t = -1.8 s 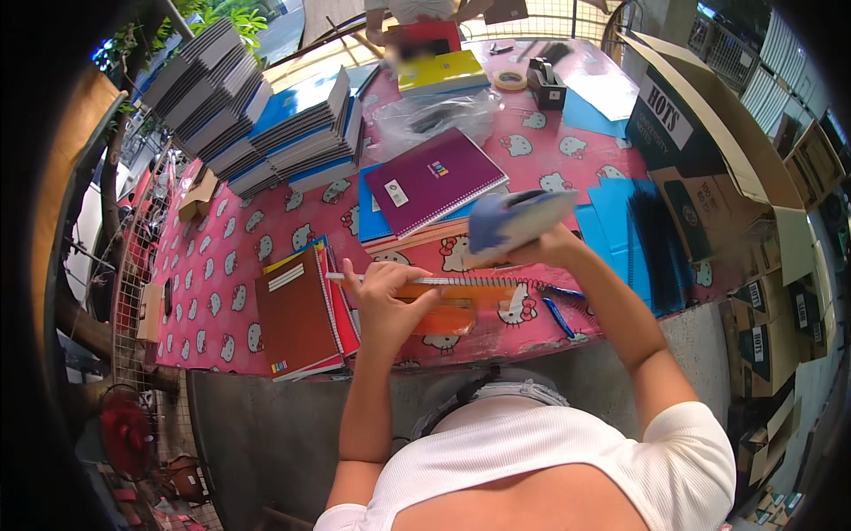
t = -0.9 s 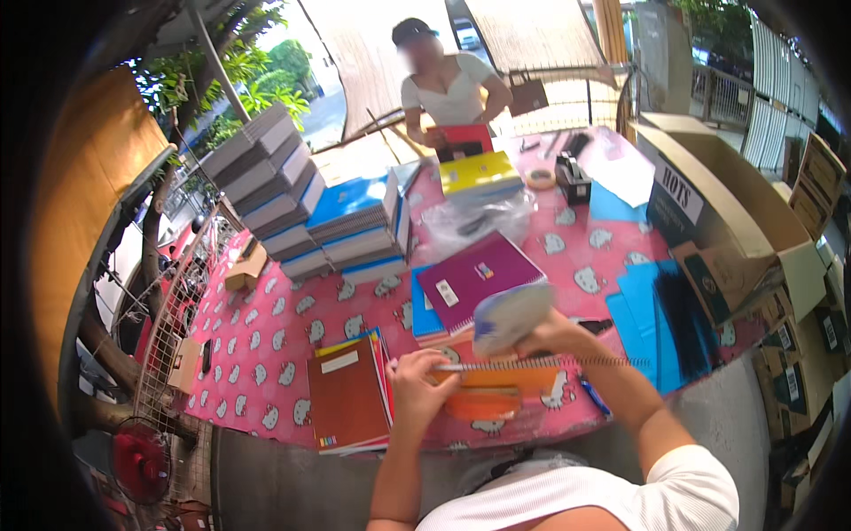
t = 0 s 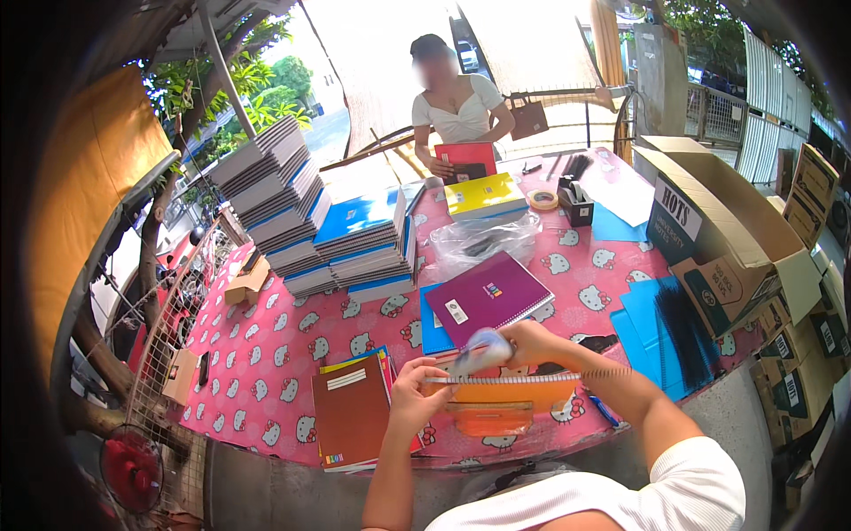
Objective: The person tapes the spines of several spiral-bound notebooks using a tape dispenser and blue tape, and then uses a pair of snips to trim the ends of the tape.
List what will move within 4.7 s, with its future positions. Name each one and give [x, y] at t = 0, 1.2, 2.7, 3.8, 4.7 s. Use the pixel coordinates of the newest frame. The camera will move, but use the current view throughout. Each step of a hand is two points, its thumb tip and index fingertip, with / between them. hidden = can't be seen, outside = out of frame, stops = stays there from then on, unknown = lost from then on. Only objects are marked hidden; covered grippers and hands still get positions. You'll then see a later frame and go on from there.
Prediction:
blue and grey slipper: [481, 353] [593, 302] [584, 314] stops
orange spiral notebook: [505, 390] [501, 402] [552, 377] [406, 333] [346, 416]
purple spiral notebook: [487, 299] [487, 299] [487, 299] [487, 299] [447, 322]
blue-handled snips: [601, 405] [601, 405] [565, 403] [615, 392] [615, 397]
left hand: [452, 389]/[443, 378] [418, 382]/[421, 378] [541, 372]/[541, 354] [305, 396]/[306, 383] [447, 367]/[420, 337]
right hand: [505, 374]/[486, 351] [597, 322]/[611, 315] [558, 420]/[574, 384] [606, 398]/[615, 381] [483, 339]/[472, 333]

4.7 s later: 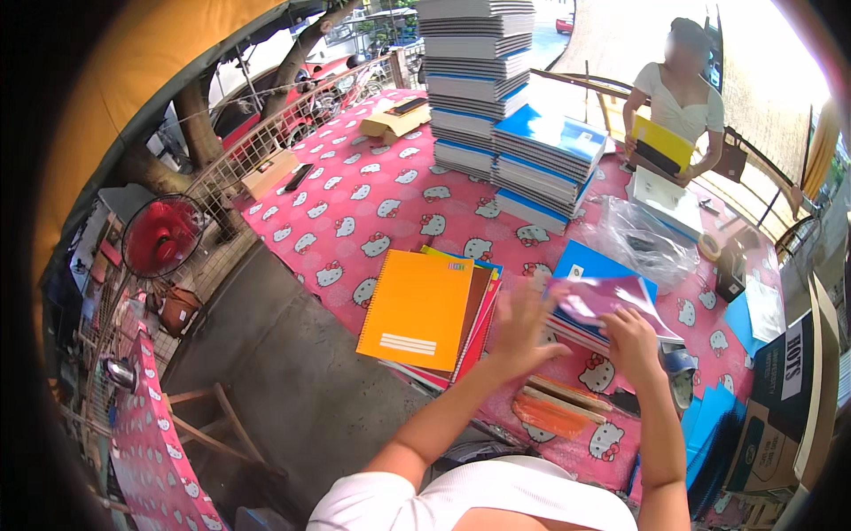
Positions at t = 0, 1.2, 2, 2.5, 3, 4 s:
purple spiral notebook: [609, 304] [602, 399] [677, 432] [663, 439] [645, 440] [665, 424]
black spiral coil: hidden hidden hidden [656, 475] [611, 468] [638, 434]
left hand: [557, 333]/[560, 290] [526, 388]/[503, 338] [634, 413]/[640, 404] [608, 441]/[618, 433] [584, 461]/[598, 451] [617, 423]/[623, 412]
right hand: [607, 333]/[602, 320] [594, 427]/[625, 402] [697, 447]/[701, 446] [639, 457]/[648, 442] [617, 470]/[618, 461] [633, 440]/[645, 436]

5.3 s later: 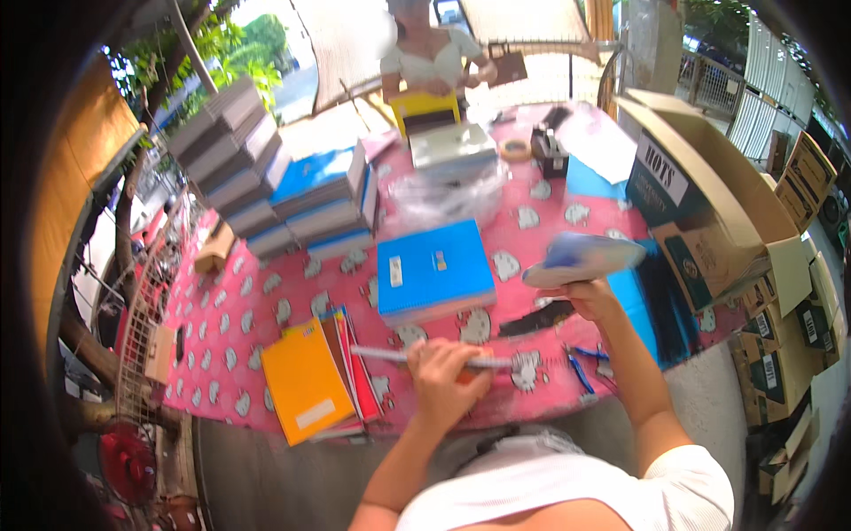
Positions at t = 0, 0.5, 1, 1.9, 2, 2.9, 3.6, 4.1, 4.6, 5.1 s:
blue and grey slipper: [582, 259] [554, 322] [515, 314] [474, 315] [502, 290] [437, 287] [558, 261] stops
purple spiral notebook: [428, 358] [450, 352] [454, 345] [466, 347] [471, 353] [460, 346] [452, 352] [478, 339] [522, 326] [528, 325]
blue-handled snips: [581, 362] [581, 362] [581, 362] [581, 362] [581, 362] [581, 362] [581, 362] [599, 378] [502, 369] [514, 368]
black spiral coil: [519, 364] [551, 356] [531, 345] [523, 340] [528, 341] [471, 335] [470, 349] [485, 319] [527, 309] [529, 312]
left hand: [489, 362]/[476, 349] [494, 357]/[482, 352] [489, 350]/[473, 333] [447, 347]/[434, 328] [450, 350]/[436, 336] [407, 343]/[384, 324] [388, 335]/[386, 325] [421, 315]/[413, 309] [482, 329]/[474, 318] [486, 334]/[482, 325]
right hand: [550, 296]/[547, 270] [546, 347]/[527, 315] [542, 339]/[520, 312] [503, 331]/[476, 309] [503, 320]/[483, 295] [454, 314]/[434, 292] [577, 278]/[585, 257] [592, 378]/[602, 357] [499, 375]/[511, 336] [504, 376]/[517, 341]

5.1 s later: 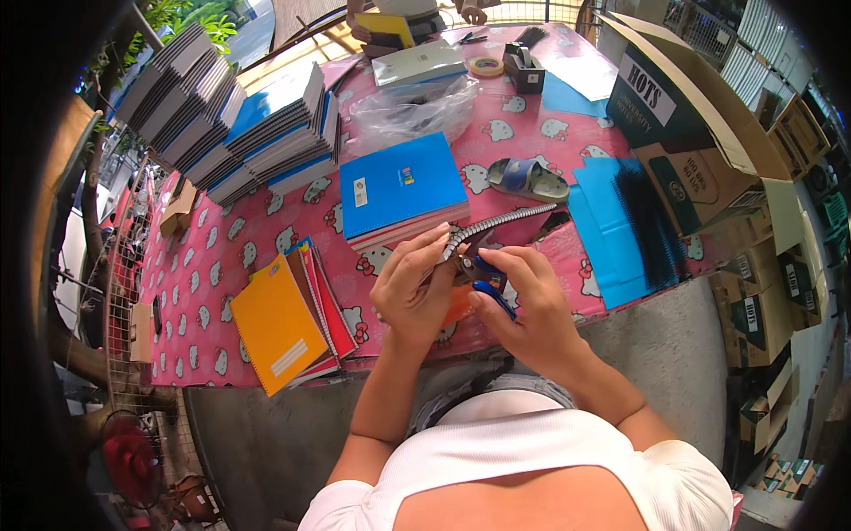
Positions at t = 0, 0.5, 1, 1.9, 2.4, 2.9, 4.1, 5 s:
orange spiral notebook: [279, 324] [279, 324] [276, 329] [270, 337] [269, 336] [259, 334] hidden hidden
purple spiral notebook: [499, 236] [444, 246] [256, 341] [217, 304] [217, 304] [294, 313] [320, 376] [310, 358]
stack of multicolored spiral notebooks: [312, 313] [312, 313] [312, 313] [312, 314] [315, 318] [309, 319] [369, 348] [352, 338]
blue-handled snips: [487, 284] [537, 262] [572, 276] stops
black spiral coil: [499, 220] [439, 217] [279, 316] [231, 289] [231, 289] [325, 295] hidden hidden
orange wooden notebook stand: [457, 304] [457, 304] [434, 303] [405, 280] stops
left hand: [451, 249]/[444, 239] [363, 252]/[341, 245] [220, 237]/[215, 228] [245, 306]/[240, 305] [247, 316]/[260, 311] [254, 294]/[266, 296] [317, 345]/[322, 281] [263, 290]/[292, 236]
right hand: [476, 297]/[488, 253] [528, 274]/[526, 251] [454, 301]/[448, 262] [143, 493]/[97, 431] [131, 442]/[88, 376] [313, 281]/[341, 281] [333, 427]/[416, 404] [319, 404]/[399, 382]

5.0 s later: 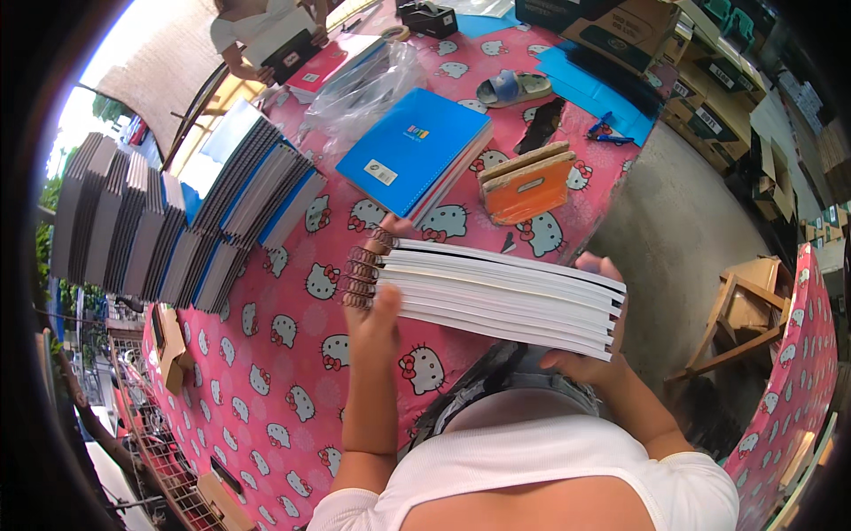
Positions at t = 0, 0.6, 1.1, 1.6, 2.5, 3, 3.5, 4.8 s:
purple spiral notebook: [492, 329] [490, 330] [493, 352] [474, 294] [342, 372] stops
stack of multicolored spiral notebooks: [492, 295] [490, 299] [494, 313] [470, 258] [354, 369] stops
blue-handled snips: [608, 131] [608, 131] [608, 131] [608, 131] [608, 131] [608, 131] [589, 93] [426, 370]
left hand: [393, 284]/[366, 222] [377, 272]/[382, 206] [448, 367]/[387, 236] [443, 319]/[415, 282] [300, 380]/[290, 378] unknown
right hand: [539, 367]/[604, 260] [537, 372]/[608, 279] [539, 370]/[603, 281] [518, 312]/[537, 252] [485, 214]/[470, 184] [608, 153]/[592, 119] [594, 113]/[585, 107] [440, 384]/[443, 345]

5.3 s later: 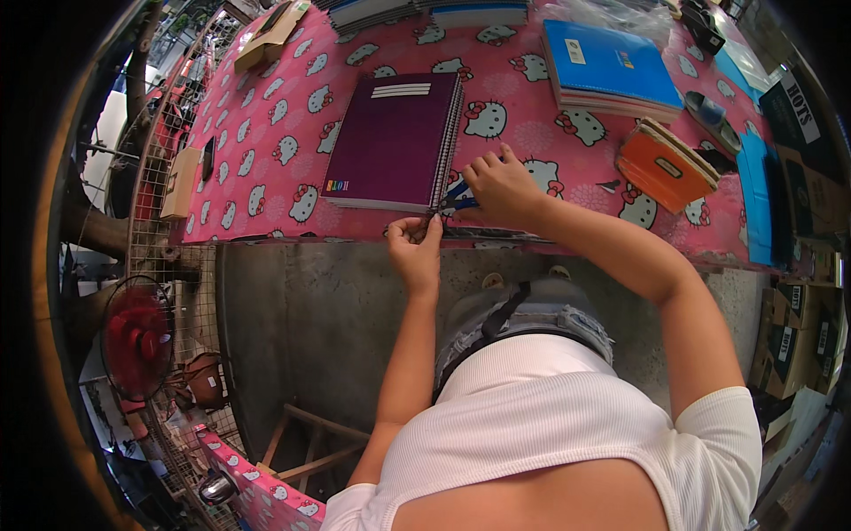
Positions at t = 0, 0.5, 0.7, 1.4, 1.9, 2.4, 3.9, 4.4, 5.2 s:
blue-handled snips: [455, 198] [467, 198] [461, 200] [470, 202] [458, 209] [456, 206] [549, 183] [484, 212] [479, 217]
left hand: [435, 215]/[419, 220] [419, 220]/[411, 221] [416, 225]/[414, 219] [427, 221]/[419, 221] [440, 219]/[433, 219] [442, 224]/[433, 224] [587, 20]/[570, 23] [456, 164]/[444, 125] [451, 163]/[445, 127]
right hand: [461, 217]/[476, 176] [469, 217]/[493, 188] [464, 218]/[480, 176] [469, 220]/[492, 188] [463, 227]/[496, 206] [468, 223]/[484, 187] [548, 192]/[556, 158] [489, 225]/[483, 194] [451, 204]/[469, 216]

